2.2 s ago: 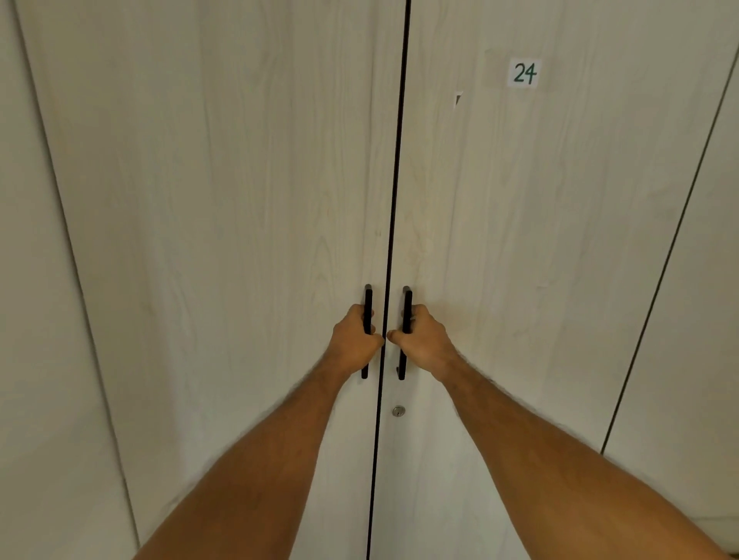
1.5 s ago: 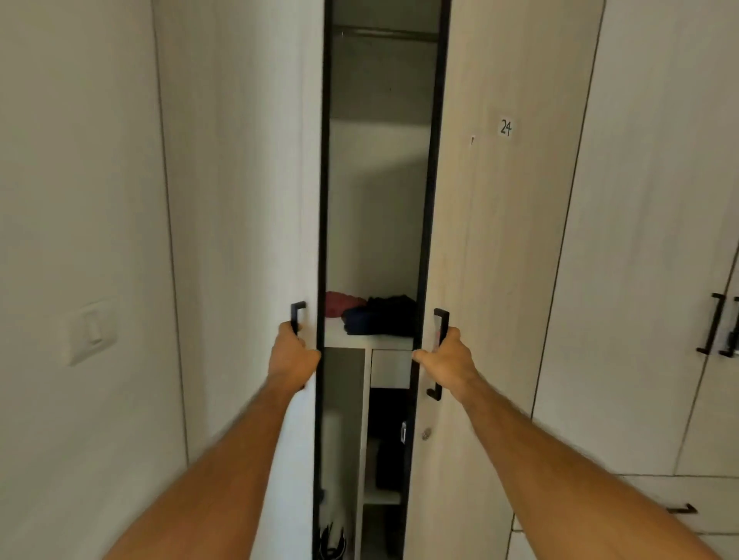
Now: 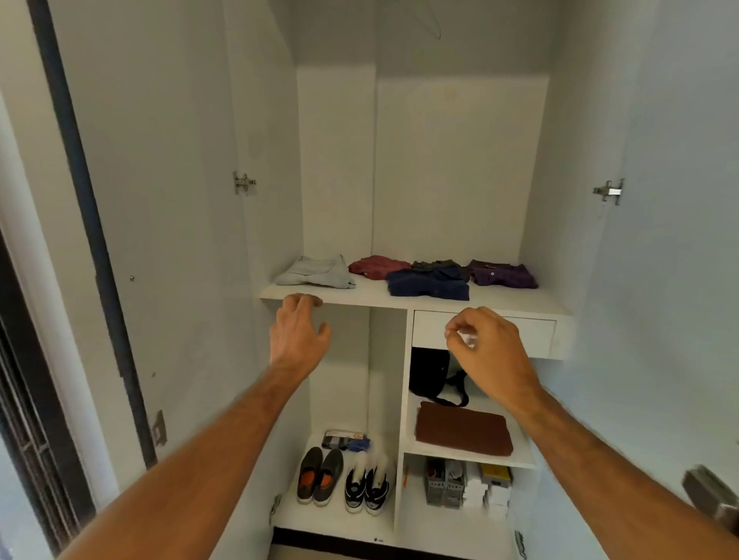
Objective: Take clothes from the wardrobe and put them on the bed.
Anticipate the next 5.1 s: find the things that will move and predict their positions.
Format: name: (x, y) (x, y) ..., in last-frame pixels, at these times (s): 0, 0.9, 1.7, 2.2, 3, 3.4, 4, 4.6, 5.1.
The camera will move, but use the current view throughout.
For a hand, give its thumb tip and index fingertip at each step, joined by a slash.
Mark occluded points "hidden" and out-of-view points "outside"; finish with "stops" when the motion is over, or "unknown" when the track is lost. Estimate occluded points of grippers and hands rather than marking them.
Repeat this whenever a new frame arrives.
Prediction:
folded light blue jeans: (315, 272) (315, 272) (307, 259) (352, 297) outside outside outside outside outside
left hand: (326, 325)/(317, 303) (320, 287)/(315, 294) (321, 288)/(316, 296) unknown
right hand: (452, 336)/(448, 334) (333, 277)/(334, 272) (321, 259)/(318, 256) (366, 322)/(354, 298) outside outside outside outside (472, 379)/(482, 383)

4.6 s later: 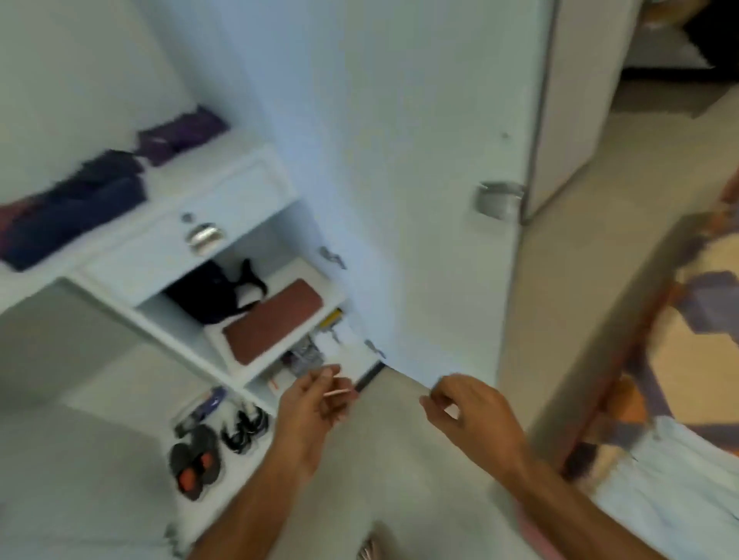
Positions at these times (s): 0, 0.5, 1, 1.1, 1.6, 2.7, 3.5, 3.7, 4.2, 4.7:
folded navy blue shirt: (75, 222) (75, 222) (75, 222) (75, 222) (68, 208) (98, 196) (516, 477) (640, 521) outside outside
folded purple shirt: (181, 134) (181, 134) (181, 134) (181, 134) (183, 142) (209, 129) outside outside hidden outside
left hand: (329, 375)/(340, 372) (84, 302)/(94, 301) (83, 220)/(59, 193) (102, 223)/(73, 194) (83, 206)/(73, 204) (61, 178)/(87, 193) (505, 483)/(525, 463) unknown
right hand: (426, 400)/(442, 411) (193, 318)/(204, 316) (101, 229)/(122, 233) (120, 193)/(126, 188) (184, 149)/(162, 119) (189, 81)/(166, 78) outside outside unknown

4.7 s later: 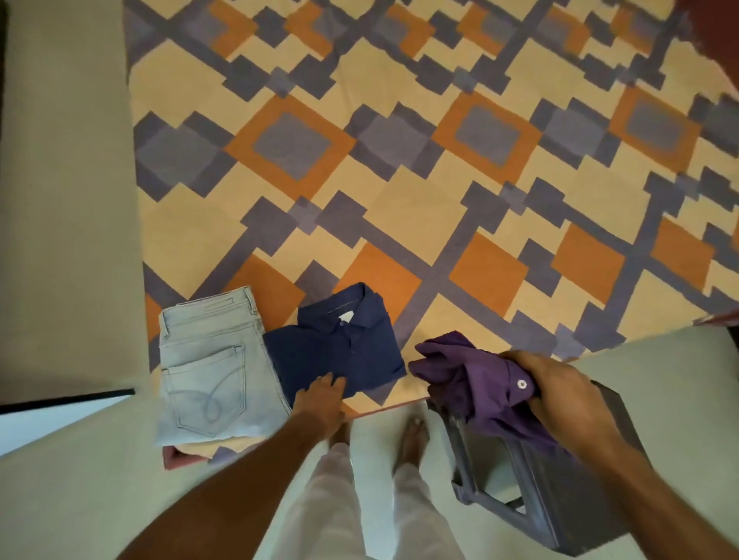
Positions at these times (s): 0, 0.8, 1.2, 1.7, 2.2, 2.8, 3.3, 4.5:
folded purple shirt: (485, 389) (458, 319) (456, 319) (449, 320) stops
left hand: (345, 403)/(342, 379) (393, 420)/(375, 390) (395, 413)/(376, 383) (388, 416)/(383, 404) (280, 528)/(281, 517) unknown
right hand: (529, 384)/(499, 354) (452, 388)/(448, 343) (436, 371)/(437, 337) (452, 393)/(465, 402) (361, 478)/(391, 487) unknown

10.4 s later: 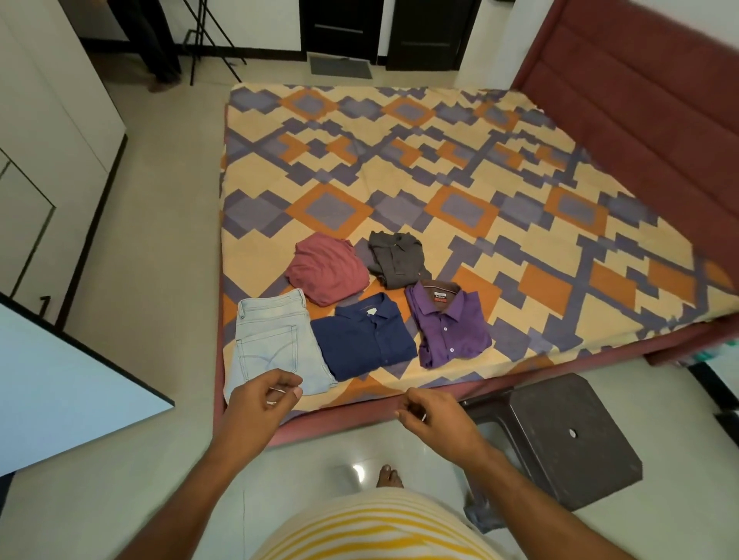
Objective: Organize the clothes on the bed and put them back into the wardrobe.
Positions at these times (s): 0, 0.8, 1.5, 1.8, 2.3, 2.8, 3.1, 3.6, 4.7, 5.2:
folded purple shirt: (448, 324) (448, 324) (448, 319) (447, 312) (387, 259) (269, 245) (254, 293) (269, 331) (277, 338) (277, 338)
left hand: (299, 390)/(304, 385) (442, 331)/(431, 330) (432, 299)/(424, 305) (435, 296)/(432, 295) (358, 274)/(352, 264) (228, 243)/(222, 230) (228, 313)/(223, 298) (234, 333)/(214, 328) (315, 351)/(313, 343) (385, 350)/(383, 356)
right hand: (397, 410)/(407, 416) (482, 338)/(488, 342) (459, 290)/(463, 298) (456, 286)/(454, 288) (409, 243)/(402, 233) (293, 221)/(290, 215) (287, 292)/(290, 289) (291, 314)/(304, 303) (341, 346)/(337, 338) (410, 296)/(404, 275)

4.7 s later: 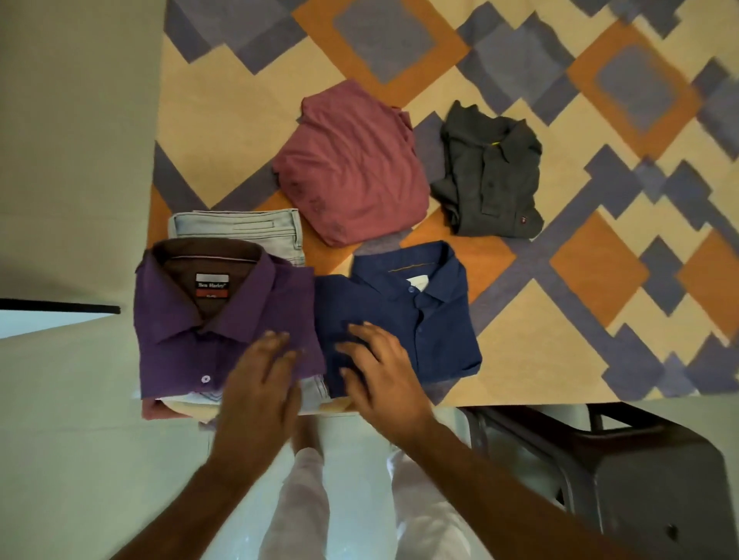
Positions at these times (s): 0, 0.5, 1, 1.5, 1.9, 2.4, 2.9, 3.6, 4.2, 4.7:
folded navy blue shirt: (398, 318) (402, 321) (407, 318) (433, 385) hidden hidden hidden hidden hidden hidden
folded dark gray polo shirt: (491, 173) (491, 173) (489, 161) (569, 240) hidden hidden hidden hidden hidden hidden
left hand: (294, 380)/(295, 352) (428, 368)/(421, 371) (424, 342)/(400, 338) (417, 438)/(390, 378) unknown
right hand: (348, 369)/(344, 346) (496, 264)/(498, 220) (493, 214)/(481, 184) (607, 233)/(585, 204) unknown

